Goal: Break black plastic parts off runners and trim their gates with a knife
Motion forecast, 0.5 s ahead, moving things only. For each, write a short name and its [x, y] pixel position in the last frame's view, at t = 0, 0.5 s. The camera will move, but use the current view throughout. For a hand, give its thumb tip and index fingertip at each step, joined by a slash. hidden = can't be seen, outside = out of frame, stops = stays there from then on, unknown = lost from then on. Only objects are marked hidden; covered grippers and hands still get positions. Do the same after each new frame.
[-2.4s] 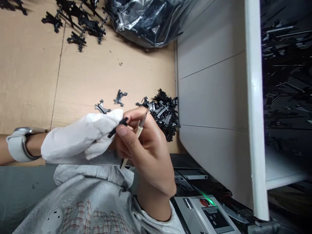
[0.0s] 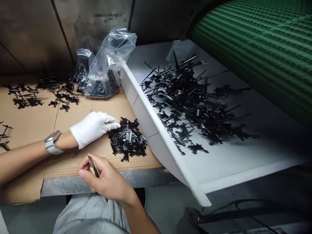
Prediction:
trimming knife with cream handle: [97, 175] [99, 184]
right hand: [65, 179]/[81, 174] [84, 166]/[76, 172]

